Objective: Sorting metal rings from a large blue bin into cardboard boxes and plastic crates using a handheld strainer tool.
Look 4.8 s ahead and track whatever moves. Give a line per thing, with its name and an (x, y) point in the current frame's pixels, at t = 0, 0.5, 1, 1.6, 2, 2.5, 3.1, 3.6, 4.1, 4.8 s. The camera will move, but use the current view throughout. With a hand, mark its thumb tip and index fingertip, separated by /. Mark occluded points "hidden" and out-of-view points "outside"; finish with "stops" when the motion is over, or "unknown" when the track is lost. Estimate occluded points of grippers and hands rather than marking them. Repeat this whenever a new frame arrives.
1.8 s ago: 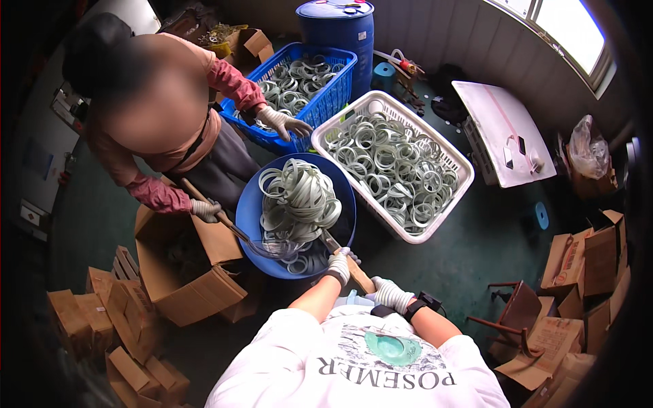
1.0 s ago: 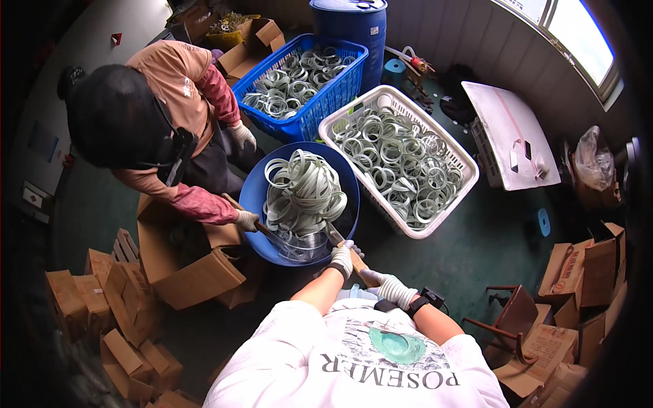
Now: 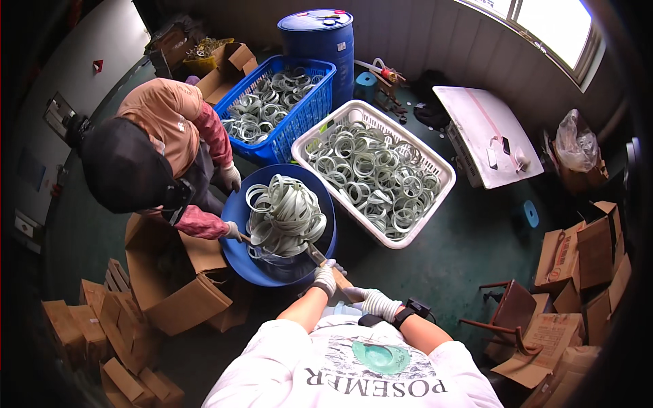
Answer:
wire strainer with wooden handle: (313, 252) (318, 254) (328, 256) (343, 230) (345, 177) (340, 137) (367, 139) (390, 149) (372, 150) (367, 149)
bunch of metal rings: (286, 213) (289, 216) (296, 219) (317, 193) (338, 145) (356, 127) hidden hidden hidden hidden
left hand: (335, 259)/(333, 262) (339, 259)/(338, 262) (346, 261)/(346, 264) (359, 241)/(357, 243) (361, 193)/(357, 194) (358, 156)/(338, 152) (388, 166)/(375, 161) (403, 169)/(397, 171) (386, 167)/(380, 169) (385, 168)/(376, 170)
right hand: (354, 307)/(346, 290) (357, 307)/(352, 291) (370, 307)/(363, 292) (381, 284)/(372, 268) (378, 214)/(372, 205) (374, 166)/(367, 163) (390, 208)/(388, 202) (398, 205)/(397, 200) (385, 206)/(384, 204) (389, 210)/(384, 207)

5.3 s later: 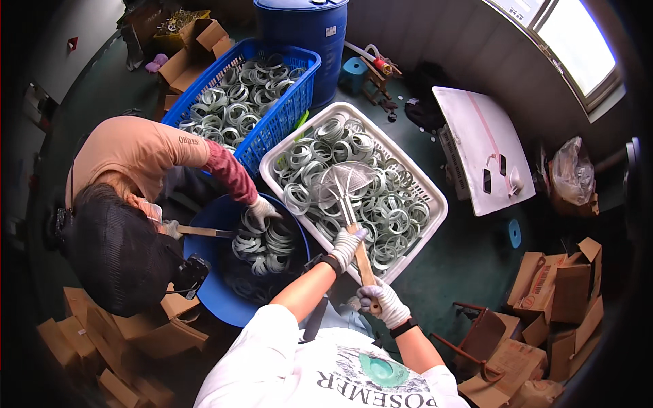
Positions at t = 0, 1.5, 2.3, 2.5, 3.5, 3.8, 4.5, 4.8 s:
wire strainer with wooden handle: (347, 210) (321, 327) (268, 346) (257, 338) (254, 309) (261, 306) (269, 295) (268, 291)
left hand: (367, 228)/(359, 227) (353, 331)/(353, 330) (307, 326)/(322, 330) (291, 315)/(306, 317) (275, 296)/(273, 300) (277, 294)/(280, 296) (282, 288)/(282, 290) (286, 285)/(285, 288)
right hand: (365, 289)/(364, 279) (390, 388)/(387, 372) (279, 371)/(247, 355) (251, 344)/(227, 326) (253, 303)/(262, 294) (269, 301)/(276, 293) (277, 287)/(286, 282) (275, 286)/(285, 285)

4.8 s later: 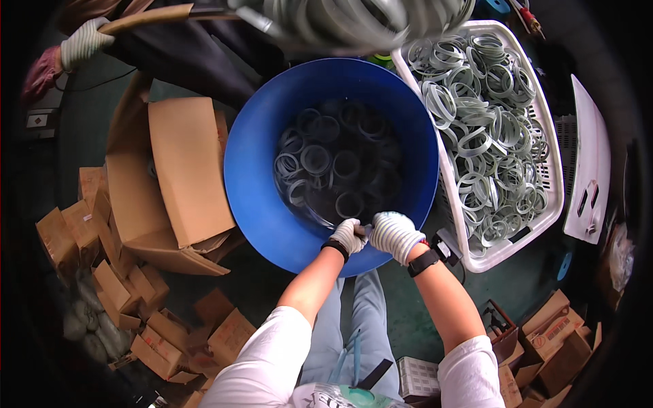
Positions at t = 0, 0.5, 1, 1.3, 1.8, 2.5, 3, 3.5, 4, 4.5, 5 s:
wire strainer with wooden handle: (339, 224) (333, 194) (328, 178) (325, 175) (317, 178) (329, 190) (336, 200) (345, 196) (344, 199) (351, 222) (388, 283)
bunch of metal rings: hidden hidden hidden hidden (315, 139) (329, 125) (337, 123) (340, 120) (340, 118) (347, 139) (376, 200)
left hand: (359, 219)/(358, 223) (342, 206)/(345, 210) (336, 189)/(335, 193) (335, 186)/(333, 189) (327, 198)/(325, 200) (338, 219)/(334, 218) (348, 226)/(342, 225) (357, 216)/(352, 215) (356, 225)/(350, 224) (366, 247)/(360, 247) (403, 296)/(399, 297)
right hand: (364, 228)/(377, 231) (327, 231)/(329, 229) (312, 220)/(320, 213) (306, 216)/(311, 214) (293, 237)/(301, 235) (305, 273)/(314, 266) (322, 289)/(328, 279) (342, 283)/(345, 274) (338, 292)/(344, 279) (351, 321)/(356, 307) (393, 369)/(399, 354)

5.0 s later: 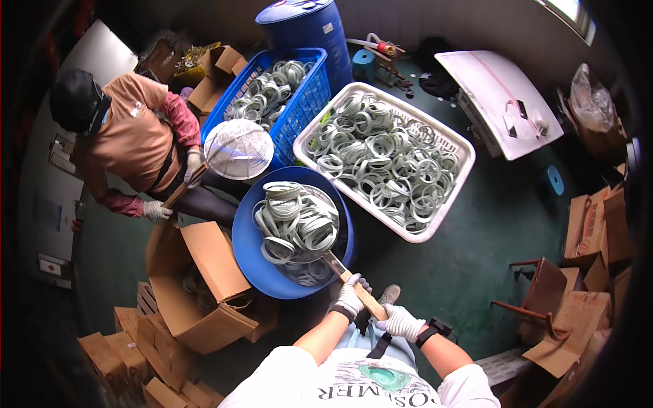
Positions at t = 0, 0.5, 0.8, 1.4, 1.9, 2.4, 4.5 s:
wire strainer with wooden handle: (334, 263) (346, 256) (343, 254) (329, 257) (335, 264) (339, 260) (346, 257)
bunch of metal rings: (296, 220) (297, 218) (290, 220) (280, 228) (285, 233) (290, 227) (300, 225)
left hand: (359, 273)/(359, 276) (369, 259)/(371, 264) (367, 253)/(369, 258) (359, 254)/(362, 258) (362, 257)/(365, 260) (364, 256)/(367, 258) (368, 253)/(371, 258)
right hand: (378, 323)/(380, 313) (403, 312)/(405, 302) (404, 303)/(408, 292) (399, 302)/(401, 285) (401, 303)/(403, 285) (402, 303)/(404, 286) (405, 300)/(407, 278)

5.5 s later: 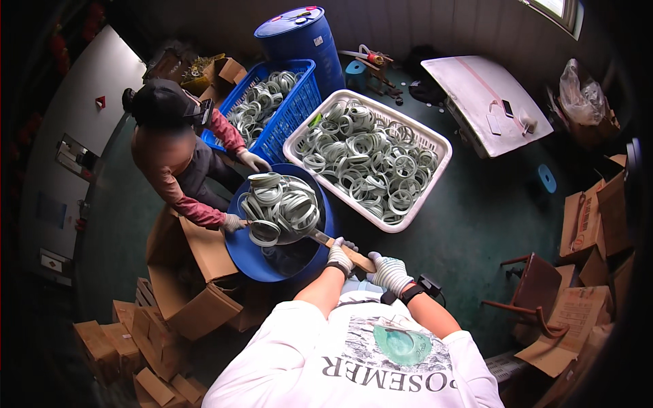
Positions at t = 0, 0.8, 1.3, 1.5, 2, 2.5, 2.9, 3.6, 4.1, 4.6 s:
wire strainer with wooden handle: (318, 237) (320, 237) (327, 229) (337, 222) (359, 191) (349, 154) (348, 140) (386, 133) (383, 135) (347, 221)
bunch of metal rings: (279, 208) (279, 207) (288, 193) (308, 177) (361, 146) (373, 136) hidden hidden hidden hidden
left hand: (341, 237)/(345, 241) (342, 236)/(345, 242) (347, 232)/(350, 238) (358, 230)/(358, 234) (378, 211)/(375, 213) (368, 180)/(365, 183) (371, 168)/(364, 171) (401, 159)/(397, 162) (400, 165)/(396, 167) (382, 245)/(381, 244)
right hand: (370, 276)/(372, 257) (370, 278)/(374, 259) (373, 275)/(379, 258) (377, 274)/(385, 259) (381, 243)/(385, 240) (369, 211)/(371, 212) (374, 200)/(374, 202) (395, 181)/(395, 185) (393, 194)/(394, 198) (398, 286)/(402, 273)

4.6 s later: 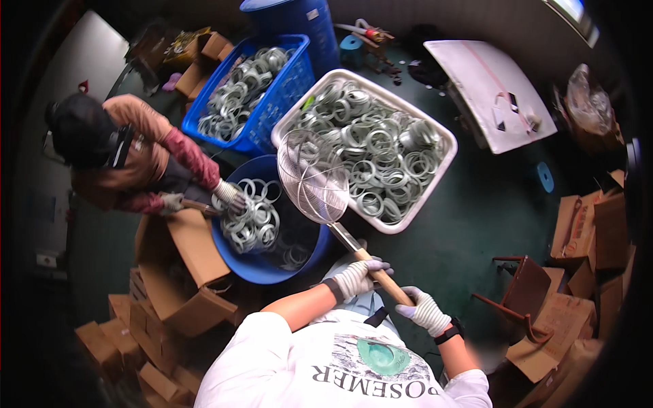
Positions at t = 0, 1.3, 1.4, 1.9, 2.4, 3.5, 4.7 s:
wire strainer with wooden handle: (345, 237) (255, 275) (254, 272) (256, 250) (278, 245) (282, 225) (280, 230)
left hand: (381, 265)/(380, 262) (289, 268)/(290, 271) (288, 266)/(289, 269) (274, 259)/(266, 263) (292, 258)/(292, 259) (291, 239)/(291, 242) (296, 249)/(296, 251)
right hand: (397, 308)/(400, 291) (302, 288)/(305, 281) (293, 287)/(295, 280) (265, 264)/(268, 271) (277, 267)/(279, 271) (271, 257)/(273, 259) (279, 280)/(285, 280)

